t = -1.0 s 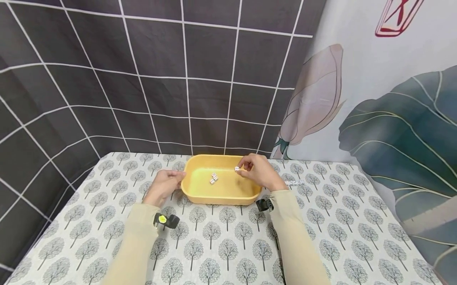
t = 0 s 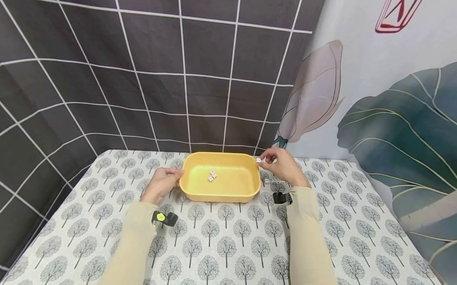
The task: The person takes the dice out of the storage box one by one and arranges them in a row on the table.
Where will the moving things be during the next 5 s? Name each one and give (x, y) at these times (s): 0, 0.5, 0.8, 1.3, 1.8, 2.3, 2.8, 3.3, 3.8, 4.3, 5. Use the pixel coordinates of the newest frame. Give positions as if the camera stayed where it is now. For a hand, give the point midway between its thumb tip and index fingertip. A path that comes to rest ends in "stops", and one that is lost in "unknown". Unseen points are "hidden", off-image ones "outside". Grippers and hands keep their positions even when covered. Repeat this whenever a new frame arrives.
small white die: (258, 160) (271, 159) (278, 158) (292, 160) (302, 165) (307, 173) (305, 176) (305, 178) (305, 178) hidden hidden
right hand: (263, 163) (274, 161) (282, 160) (296, 163) (307, 167) (311, 175) (309, 179) (310, 181) (310, 182) (307, 176) (280, 162)

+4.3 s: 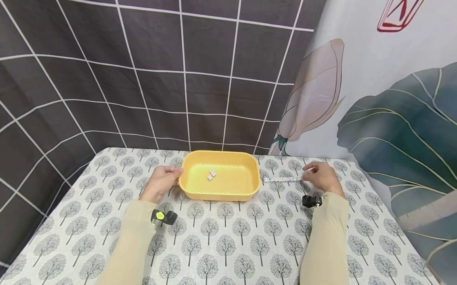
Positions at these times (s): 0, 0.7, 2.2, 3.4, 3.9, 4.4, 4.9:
small white die: (212, 172) (212, 172) (212, 172) (212, 172) (217, 179) (218, 179) (221, 176)
right hand: (306, 175) (279, 161) (231, 166) (216, 176) (221, 181) stops

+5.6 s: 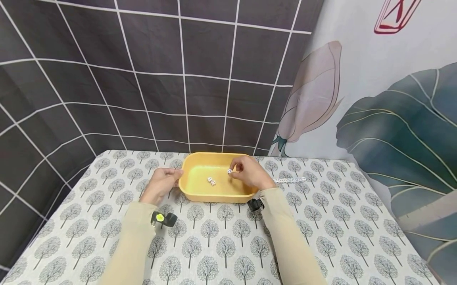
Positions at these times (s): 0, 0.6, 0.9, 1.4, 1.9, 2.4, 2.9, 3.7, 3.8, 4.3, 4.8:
small white die: (230, 171) (244, 165) (253, 162) (268, 159) (285, 158) (300, 161) (308, 164) (312, 172) (312, 172) (309, 174) (307, 176)
right hand: (232, 175) (246, 168) (256, 164) (272, 161) (289, 160) (304, 162) (312, 166) (316, 173) (316, 174) (314, 176) (312, 178)

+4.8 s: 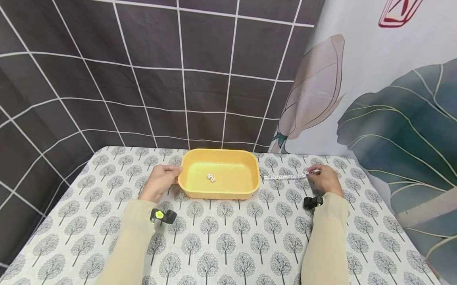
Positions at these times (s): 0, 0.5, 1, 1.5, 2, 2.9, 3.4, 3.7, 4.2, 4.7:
right hand: (312, 175) (310, 172) (295, 160) (272, 156) (249, 161) (223, 174) (217, 182) (215, 183) (219, 189) (211, 189)

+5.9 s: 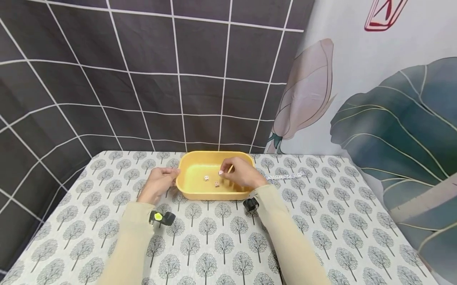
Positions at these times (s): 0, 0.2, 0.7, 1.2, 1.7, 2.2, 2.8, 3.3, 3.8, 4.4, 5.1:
small white die: (221, 173) (227, 170) (236, 166) (246, 161) (258, 159) (271, 158) (285, 158) (297, 161) (304, 167) (307, 170) (306, 172)
right hand: (224, 177) (230, 174) (238, 170) (249, 165) (261, 162) (274, 161) (289, 160) (300, 162) (308, 168) (312, 173) (311, 173)

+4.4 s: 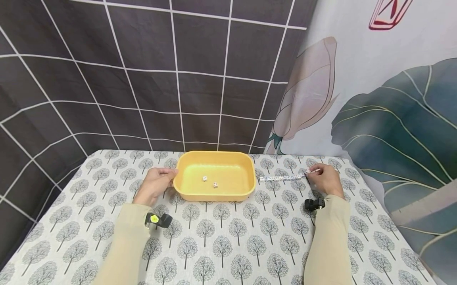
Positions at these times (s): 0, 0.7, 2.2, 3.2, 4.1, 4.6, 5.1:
right hand: (313, 174) (311, 174) (307, 177) (310, 173) (287, 161) (273, 159) (257, 160)

